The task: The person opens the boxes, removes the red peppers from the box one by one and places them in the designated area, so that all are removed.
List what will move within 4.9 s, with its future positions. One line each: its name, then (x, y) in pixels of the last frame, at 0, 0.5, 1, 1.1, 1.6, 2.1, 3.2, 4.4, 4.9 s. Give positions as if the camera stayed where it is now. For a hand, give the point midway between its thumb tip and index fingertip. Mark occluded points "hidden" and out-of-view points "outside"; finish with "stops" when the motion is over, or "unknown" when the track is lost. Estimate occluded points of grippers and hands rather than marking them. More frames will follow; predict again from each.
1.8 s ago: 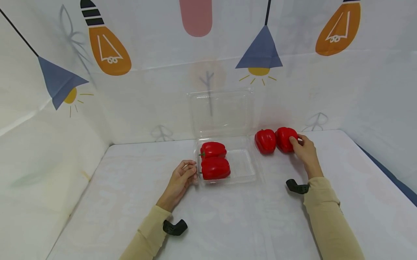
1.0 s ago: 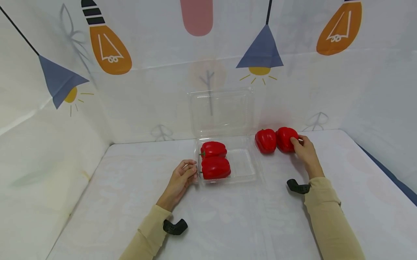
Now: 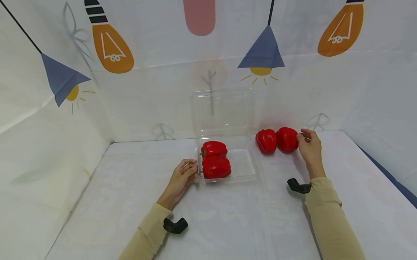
right hand: (305, 131) (301, 123) (282, 125) (278, 126) (264, 134) (252, 139) (230, 157) (218, 169) (218, 169)

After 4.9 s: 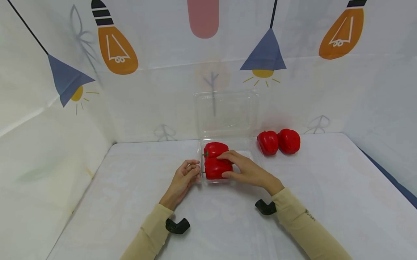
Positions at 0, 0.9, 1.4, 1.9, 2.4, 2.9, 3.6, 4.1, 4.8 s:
red bell pepper: (218, 168) (219, 168) (220, 167) (222, 166) (227, 163) (233, 161) (246, 155) (252, 156) (263, 158)
right hand: (221, 169) (223, 164) (223, 165) (225, 165) (231, 161) (236, 161) (248, 153) (255, 153) (265, 155)

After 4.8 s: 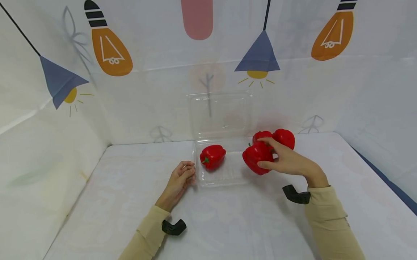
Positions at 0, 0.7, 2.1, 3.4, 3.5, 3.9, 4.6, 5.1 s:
red bell pepper: (258, 158) (267, 158) (274, 164) (272, 164) (272, 164) (269, 165) stops
right hand: (260, 155) (271, 154) (278, 159) (275, 160) (275, 160) (275, 161) (275, 152) (265, 148)

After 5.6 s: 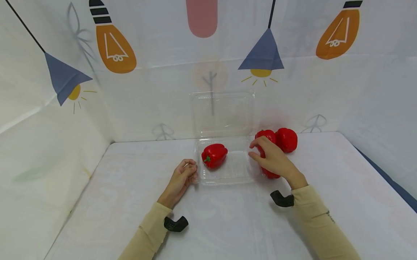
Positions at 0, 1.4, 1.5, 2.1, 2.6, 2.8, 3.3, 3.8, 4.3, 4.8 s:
red bell pepper: (214, 155) (214, 155) (214, 155) (214, 155) (213, 156) (214, 156) (217, 158) (221, 155) (226, 154) (230, 154)
right hand: (252, 153) (227, 161) (226, 161) (219, 156) (212, 157) (212, 156) (214, 157) (219, 154) (225, 154) (230, 155)

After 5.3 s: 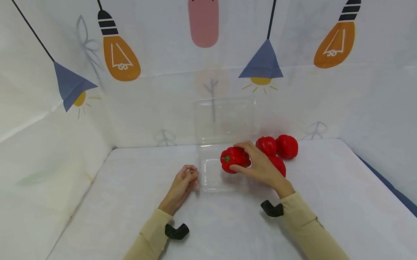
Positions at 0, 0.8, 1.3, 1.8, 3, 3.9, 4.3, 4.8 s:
red bell pepper: (234, 160) (245, 156) (253, 155) (265, 149) (281, 152) (290, 155) (294, 157) (296, 159)
right hand: (234, 159) (247, 152) (256, 148) (270, 142) (287, 142) (298, 144) (301, 147) (304, 149)

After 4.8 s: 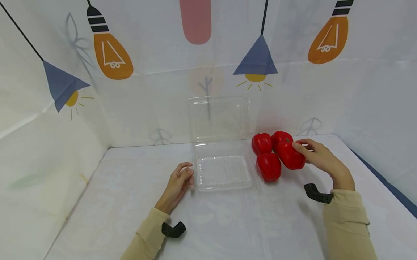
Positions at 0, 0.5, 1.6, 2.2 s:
red bell pepper: (291, 155) (293, 161) stops
right hand: (298, 145) (300, 151) (299, 155) (300, 155)

